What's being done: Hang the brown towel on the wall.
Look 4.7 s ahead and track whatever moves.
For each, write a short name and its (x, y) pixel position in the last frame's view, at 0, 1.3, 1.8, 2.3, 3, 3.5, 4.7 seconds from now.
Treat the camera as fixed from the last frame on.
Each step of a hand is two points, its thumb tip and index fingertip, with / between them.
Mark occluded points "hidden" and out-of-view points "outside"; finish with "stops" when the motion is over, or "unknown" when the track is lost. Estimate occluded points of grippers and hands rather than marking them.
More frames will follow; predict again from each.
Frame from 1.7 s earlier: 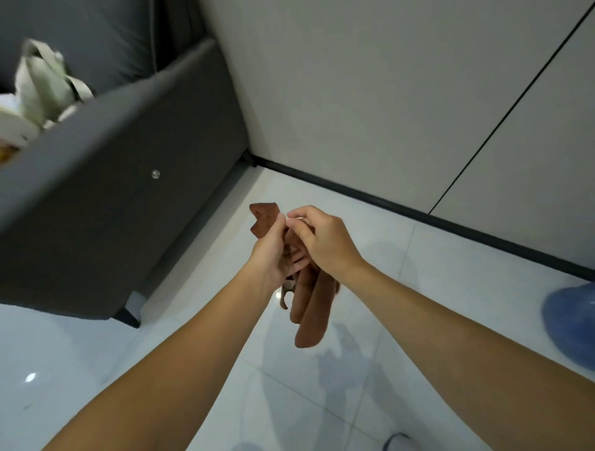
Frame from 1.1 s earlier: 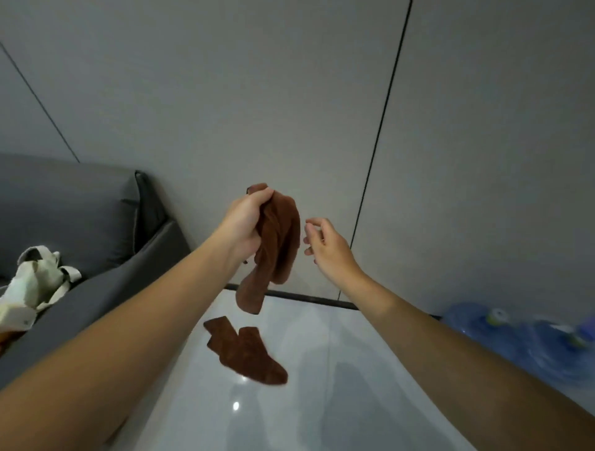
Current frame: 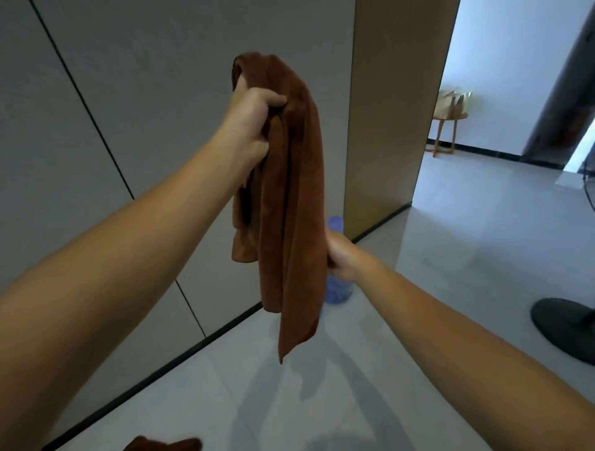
brown towel: (286, 205) (445, 279) outside hidden hidden hidden hidden
left hand: (281, 108)/(268, 68) (389, 189)/(379, 196) outside unknown
right hand: (305, 220)/(292, 237) (567, 210)/(563, 202) outside unknown

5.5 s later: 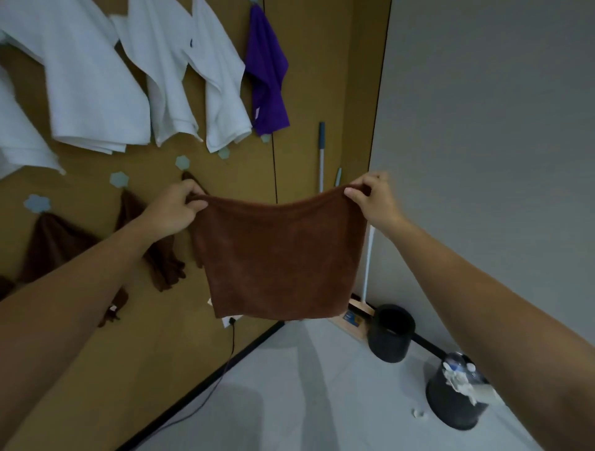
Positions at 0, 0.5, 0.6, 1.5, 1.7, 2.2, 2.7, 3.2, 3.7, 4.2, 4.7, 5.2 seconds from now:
brown towel: (282, 259) (307, 221) (305, 219) (270, 191) (264, 189) (272, 183) (256, 183) (255, 186) (246, 184) (241, 190) stops
left hand: (205, 197)/(205, 201) (230, 185)/(262, 190) (226, 185)/(249, 191) (235, 170)/(235, 170) (231, 170)/(237, 172) (240, 172)/(241, 170) (240, 162)/(247, 157) (233, 168)/(238, 167) (216, 168)/(224, 162) (220, 176)/(220, 165) (231, 176)/(224, 170) (235, 184)/(223, 178)
right hand: (346, 189)/(349, 190) (343, 162)/(334, 162) (339, 162)/(330, 167) (283, 150)/(277, 153) (278, 152)/(269, 155) (264, 161)/(259, 163) (254, 168)/(251, 165) (243, 164)/(245, 161) (242, 166)/(234, 162) (237, 170)/(229, 162) (236, 171)/(230, 164) (235, 177)/(231, 167)

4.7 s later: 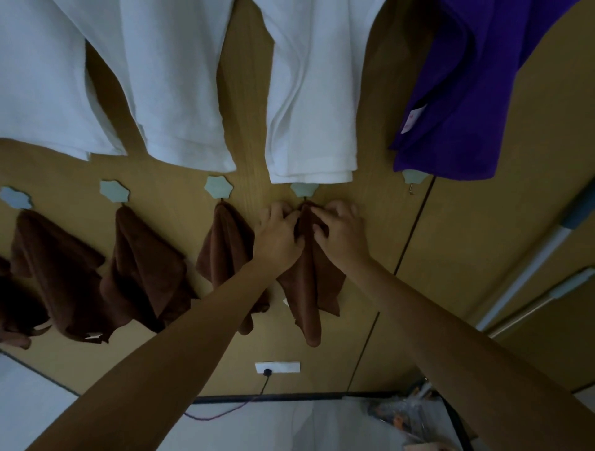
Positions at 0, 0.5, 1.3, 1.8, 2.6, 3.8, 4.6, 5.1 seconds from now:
left hand: (301, 233)/(298, 214) (301, 250)/(291, 227) (284, 268)/(275, 226) (203, 314)/(175, 258) unknown
right hand: (316, 226)/(313, 208) (307, 238)/(314, 213) (305, 268)/(325, 222) (225, 312)/(232, 247) unknown

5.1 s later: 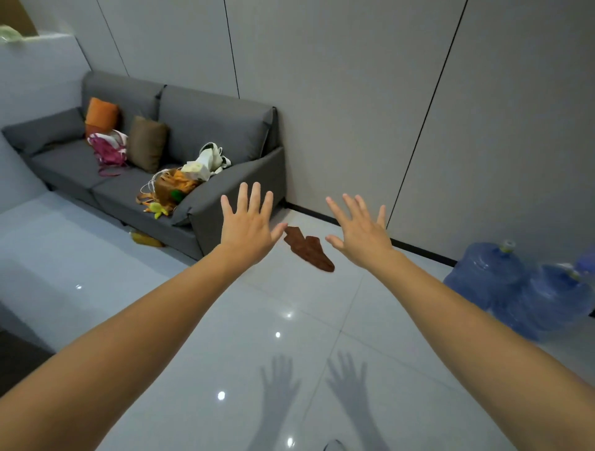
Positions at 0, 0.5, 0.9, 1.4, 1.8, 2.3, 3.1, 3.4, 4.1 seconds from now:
brown towel: (309, 249) (309, 249) (309, 249) (309, 249) (309, 249) (309, 249) (309, 249) (307, 245) (306, 232)
left hand: (285, 218)/(268, 188) (297, 160)/(284, 140) (291, 135)/(282, 122) (292, 135)/(285, 126) (287, 156)/(282, 149) (293, 203)/(291, 194) (304, 245)/(306, 239) (305, 248)/(309, 242) (310, 214)/(309, 216)
right hand: (327, 232)/(332, 194) (323, 172)/(327, 145) (308, 150)/(313, 129) (305, 149)/(308, 133) (298, 168)/(302, 155) (299, 216)/(303, 205) (309, 250)/(315, 243) (310, 251)/(312, 251) (316, 220)/(319, 216)

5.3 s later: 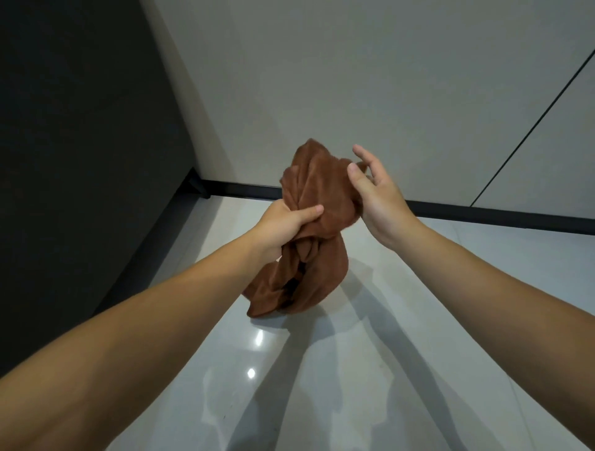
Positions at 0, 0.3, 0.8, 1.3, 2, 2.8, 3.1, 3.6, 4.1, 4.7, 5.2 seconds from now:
brown towel: (310, 228) (298, 241) (295, 239) (307, 257) (305, 247) (308, 233) (319, 233) (320, 259) (320, 255) (324, 268) (306, 264)
left hand: (325, 206)/(320, 201) (291, 182)/(306, 190) (313, 178)/(317, 180) (310, 189)/(334, 205) (318, 201)/(296, 188) (257, 172)/(255, 159) (232, 165)/(233, 154) (257, 188)/(250, 158) (345, 210)/(320, 181) (308, 207)/(341, 212) (304, 194)/(324, 168)
right hand: (348, 165)/(350, 148) (316, 204)/(320, 177) (317, 209)/(315, 178) (332, 180)/(329, 154) (325, 202)/(319, 182) (399, 181)/(383, 166) (412, 175)/(397, 159) (391, 189)/(382, 160) (347, 189)/(346, 156) (351, 194)/(342, 196) (349, 191)/(349, 174)

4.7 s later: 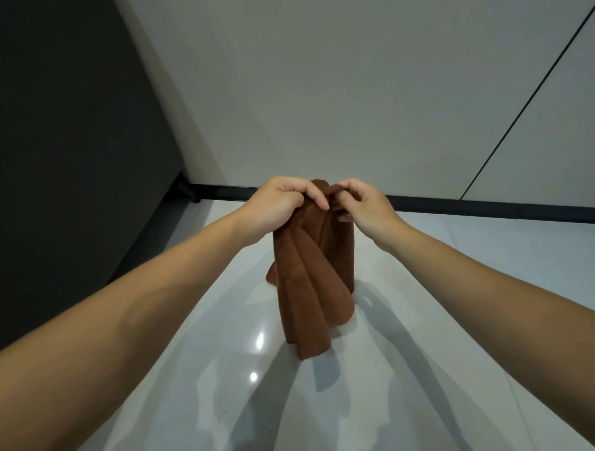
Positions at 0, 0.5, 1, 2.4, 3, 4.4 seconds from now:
brown towel: (311, 265) (292, 262) (297, 203) (326, 212) outside hidden
left hand: (293, 205)/(326, 208) (289, 192)/(308, 166) (288, 127)/(298, 86) (245, 182)/(253, 180) outside unknown
right hand: (337, 190)/(328, 192) (335, 188)/(335, 171) (331, 210)/(340, 200) (399, 158)/(392, 130) outside unknown

